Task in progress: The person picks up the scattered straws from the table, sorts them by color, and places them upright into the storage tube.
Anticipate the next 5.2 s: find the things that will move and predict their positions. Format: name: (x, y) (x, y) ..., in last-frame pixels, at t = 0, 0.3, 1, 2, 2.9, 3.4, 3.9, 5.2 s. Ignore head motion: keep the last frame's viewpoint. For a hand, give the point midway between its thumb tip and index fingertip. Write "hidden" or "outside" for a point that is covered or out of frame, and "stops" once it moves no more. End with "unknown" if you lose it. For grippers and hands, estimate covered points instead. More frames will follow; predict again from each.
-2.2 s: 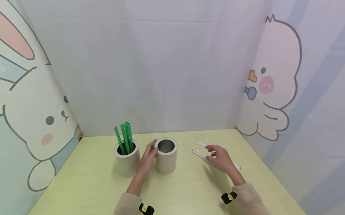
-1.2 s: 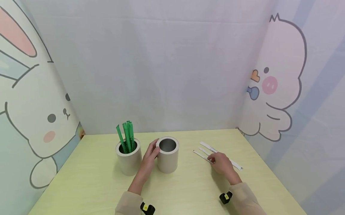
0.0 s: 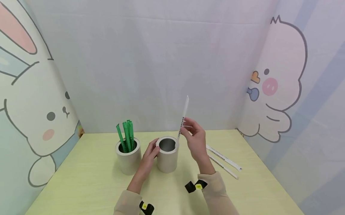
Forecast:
white paper-wrapped straw: (182, 122) (176, 124) (170, 131) (167, 137) stops
white paper-wrapped straw: (218, 163) (218, 163) (218, 163) (218, 163) (218, 161) (218, 161) (216, 163) (178, 125)
right hand: (182, 124) (175, 127) (170, 132) (202, 145) (216, 161) (216, 162) (214, 161) (179, 122)

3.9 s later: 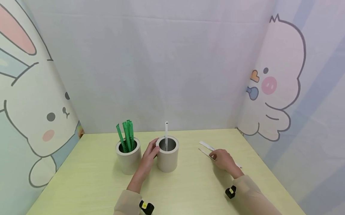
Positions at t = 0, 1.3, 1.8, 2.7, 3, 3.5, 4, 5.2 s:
white paper-wrapped straw: (216, 162) (178, 124) (177, 124) (173, 137) (169, 146) stops
right hand: (213, 160) (179, 122) (178, 123) (179, 126) (186, 127) (208, 140) (218, 154) (217, 157)

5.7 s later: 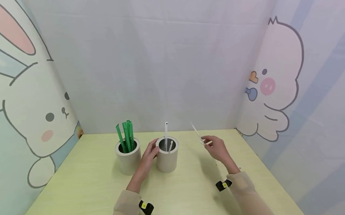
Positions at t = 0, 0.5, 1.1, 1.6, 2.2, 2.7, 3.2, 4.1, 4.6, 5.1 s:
white paper-wrapped straw: (203, 142) (187, 128) (184, 118) (178, 124) (174, 127) (167, 136) stops
right hand: (204, 143) (189, 130) (184, 122) (177, 127) (173, 130) (181, 128) (198, 137) (218, 154) stops

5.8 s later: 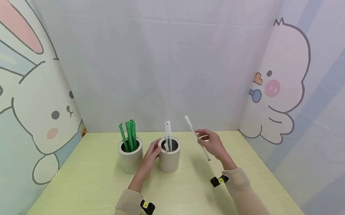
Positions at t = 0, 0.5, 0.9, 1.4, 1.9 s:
white paper-wrapped straw: (197, 137) (187, 127) (187, 120) (184, 123) (180, 127)
right hand: (198, 137) (188, 128) (186, 122) (184, 125) (181, 128)

